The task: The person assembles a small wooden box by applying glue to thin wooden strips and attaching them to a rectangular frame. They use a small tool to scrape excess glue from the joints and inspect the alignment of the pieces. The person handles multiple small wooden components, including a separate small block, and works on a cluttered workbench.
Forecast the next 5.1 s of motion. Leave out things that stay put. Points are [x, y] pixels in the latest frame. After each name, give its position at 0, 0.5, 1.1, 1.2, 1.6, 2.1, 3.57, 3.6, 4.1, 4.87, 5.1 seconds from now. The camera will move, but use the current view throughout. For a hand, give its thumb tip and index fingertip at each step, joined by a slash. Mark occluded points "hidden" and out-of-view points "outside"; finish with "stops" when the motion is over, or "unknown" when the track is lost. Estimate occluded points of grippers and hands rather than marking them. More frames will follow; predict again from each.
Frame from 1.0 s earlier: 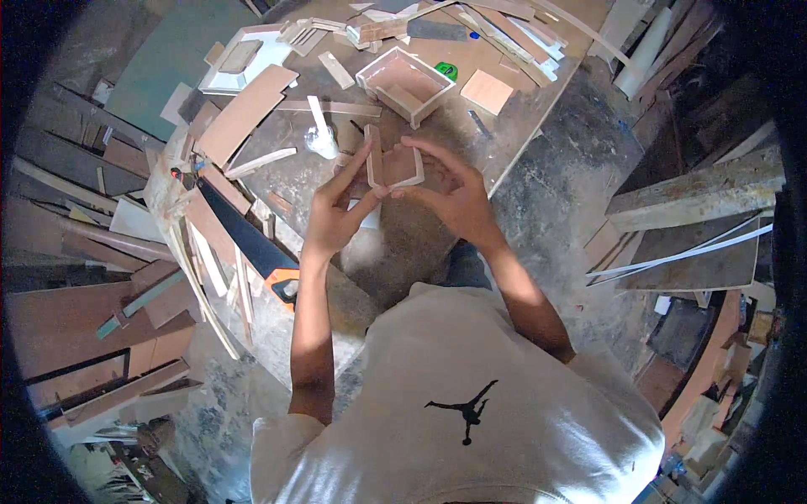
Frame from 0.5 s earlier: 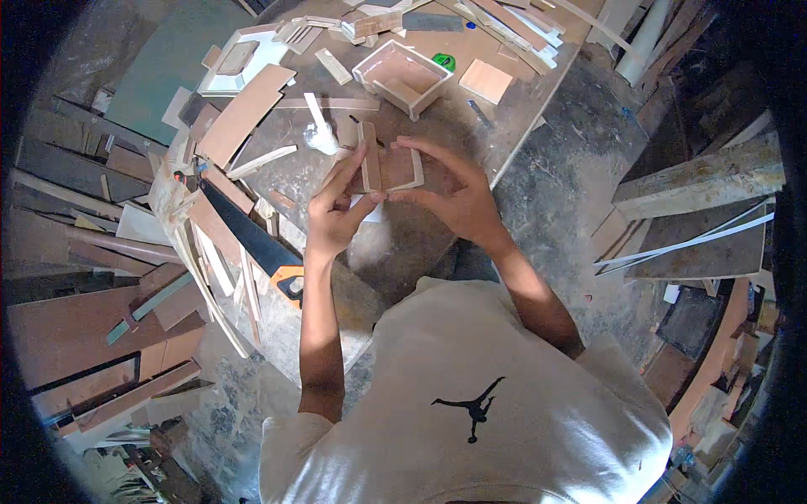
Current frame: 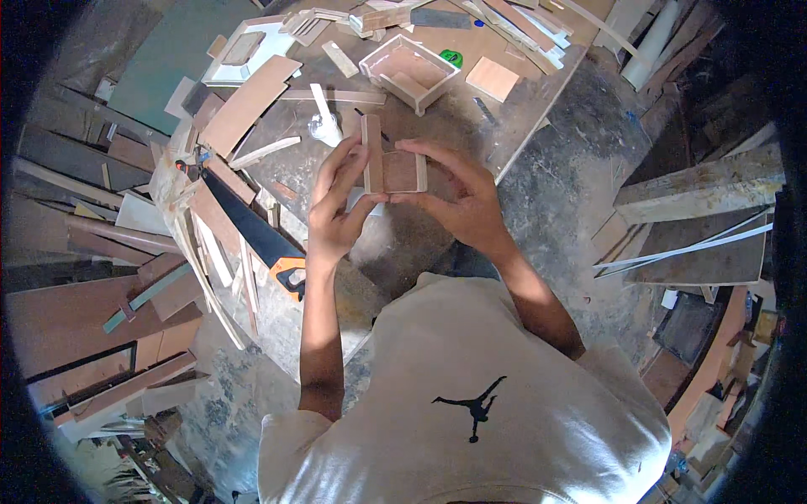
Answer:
small partly assembled wooden box: [393, 165] [399, 160] [418, 157] [419, 159] [424, 162] [423, 165] [419, 183] [420, 181] [443, 169] [430, 170] [425, 171]
left hand: [380, 196]/[368, 151] [387, 190]/[371, 147] [403, 176]/[397, 145] [402, 177]/[398, 149] [407, 177]/[406, 148] [407, 182]/[407, 149] [407, 211]/[400, 193] [408, 210]/[402, 192] [430, 191]/[426, 173] [417, 192]/[413, 173] [412, 196]/[407, 174]
right hand: [402, 203]/[407, 147] [408, 193]/[416, 139] [424, 177]/[432, 136] [424, 177]/[431, 139] [428, 176]/[436, 144] [427, 180]/[433, 148] [432, 208]/[425, 171] [433, 207]/[426, 169] [458, 193]/[450, 158] [441, 194]/[436, 160] [433, 196]/[432, 159]

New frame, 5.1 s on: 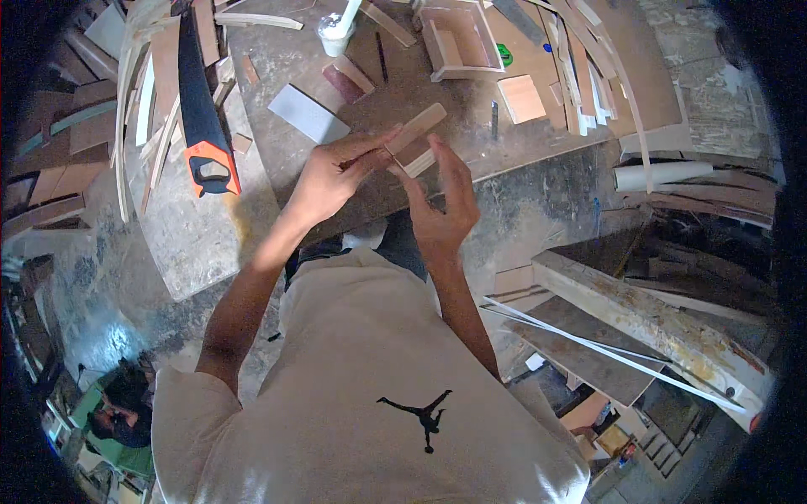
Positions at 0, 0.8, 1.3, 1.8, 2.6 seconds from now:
small partly assembled wooden box: [415, 144] [389, 140] [388, 132] [387, 123] [396, 125]
left hand: [383, 159]/[392, 133] [360, 157]/[368, 133] [356, 151]/[365, 126] [350, 141]/[362, 117] [359, 139]/[371, 119]
right hand: [404, 173]/[434, 140] [380, 172]/[404, 133] [379, 164]/[401, 126] [369, 153]/[411, 110] [380, 153]/[421, 112]

